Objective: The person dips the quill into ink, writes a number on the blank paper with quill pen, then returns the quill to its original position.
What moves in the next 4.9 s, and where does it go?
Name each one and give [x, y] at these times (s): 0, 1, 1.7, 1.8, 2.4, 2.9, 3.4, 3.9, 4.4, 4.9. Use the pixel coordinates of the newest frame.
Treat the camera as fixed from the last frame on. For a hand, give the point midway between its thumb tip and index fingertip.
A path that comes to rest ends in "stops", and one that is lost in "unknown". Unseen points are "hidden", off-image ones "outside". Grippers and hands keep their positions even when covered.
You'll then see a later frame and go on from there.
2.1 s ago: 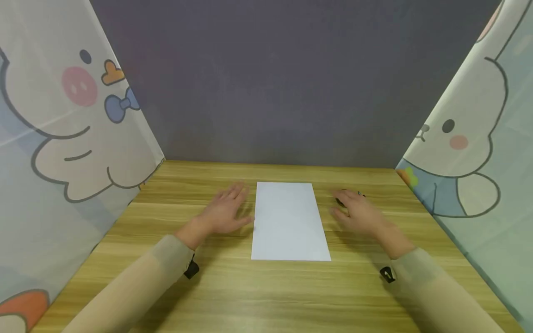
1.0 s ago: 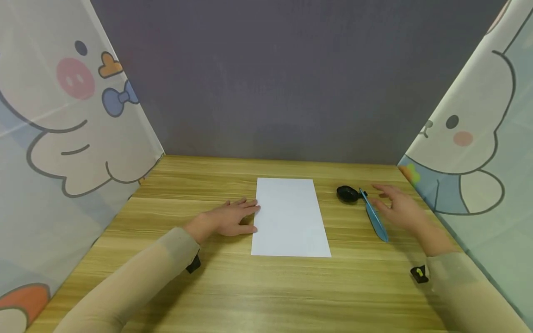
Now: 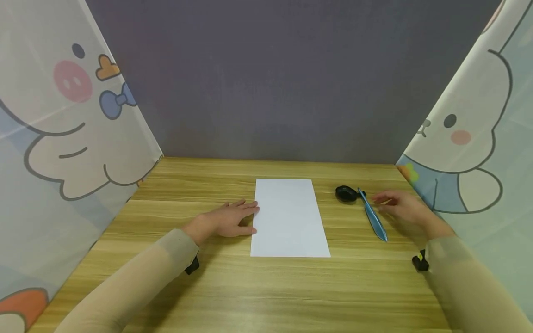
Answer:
blue feather quill pen: [372, 216] [372, 217] [367, 216] [368, 214] [383, 202] [387, 183] [391, 172] [395, 170] [388, 168] [379, 170]
right hand: [380, 206] [370, 207] [371, 208] [372, 207] [375, 200] [377, 187] [377, 183] [375, 183] [370, 182] [363, 183]

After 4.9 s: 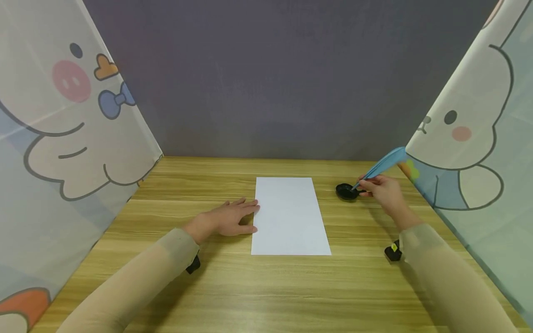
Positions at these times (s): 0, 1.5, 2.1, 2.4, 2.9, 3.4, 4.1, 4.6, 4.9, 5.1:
blue feather quill pen: [380, 167] [361, 166] [336, 161] [328, 159] [319, 157] [314, 156] [308, 157] stops
right hand: [363, 180] [345, 180] [322, 177] [314, 175] [304, 172] [300, 170] stops

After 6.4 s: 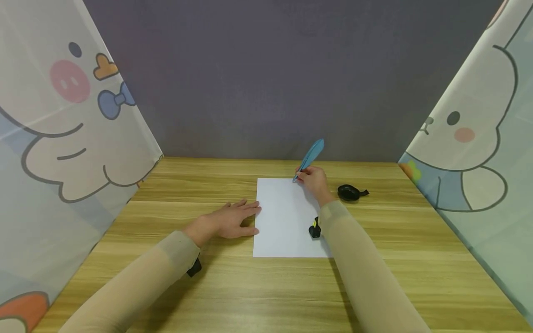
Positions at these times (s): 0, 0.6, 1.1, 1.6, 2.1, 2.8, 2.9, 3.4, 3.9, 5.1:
blue feather quill pen: [308, 159] [308, 160] [309, 160] [308, 160] [304, 161] [299, 162] [297, 162] [293, 164] [289, 165] [283, 168]
right hand: [298, 172] [298, 172] [297, 173] [297, 173] [294, 174] [288, 176] [287, 176] [283, 179] [279, 181] [272, 186]

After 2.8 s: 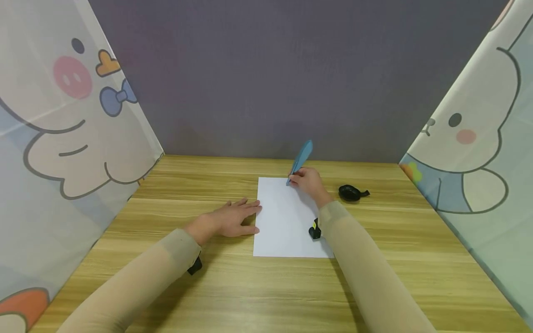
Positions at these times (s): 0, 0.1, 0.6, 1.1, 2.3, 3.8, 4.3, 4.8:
blue feather quill pen: [300, 162] [299, 162] [294, 163] [290, 164] [284, 167] [275, 175] [273, 177] [271, 181]
right hand: [289, 175] [288, 176] [284, 178] [280, 180] [273, 185] [265, 194] [264, 198] [263, 203]

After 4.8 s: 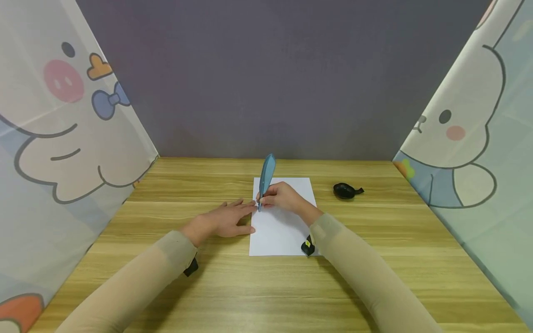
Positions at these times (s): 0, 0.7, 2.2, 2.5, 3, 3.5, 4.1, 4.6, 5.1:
blue feather quill pen: [266, 180] [264, 185] [265, 197] [266, 200] [270, 203] [275, 206] [283, 207] [292, 208] [299, 208]
right hand: [258, 202] [256, 209] [259, 223] [260, 226] [264, 230] [270, 233] [278, 236] [286, 237] [294, 236]

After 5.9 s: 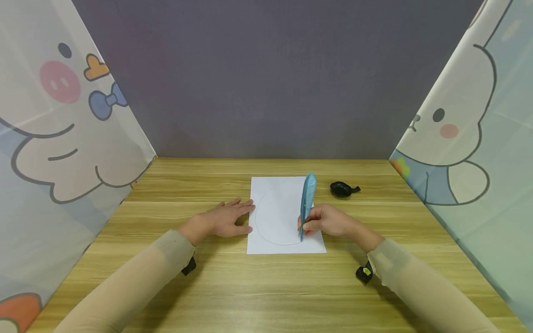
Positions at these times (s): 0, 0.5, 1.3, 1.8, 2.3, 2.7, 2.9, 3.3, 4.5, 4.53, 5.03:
blue feather quill pen: [306, 204] [310, 202] [314, 196] [316, 189] [316, 184] [314, 180] [311, 178] [307, 176] [289, 172] [288, 172] [278, 172]
right hand: [303, 232] [306, 229] [311, 221] [312, 214] [311, 207] [308, 203] [305, 201] [301, 197] [282, 193] [282, 193] [273, 193]

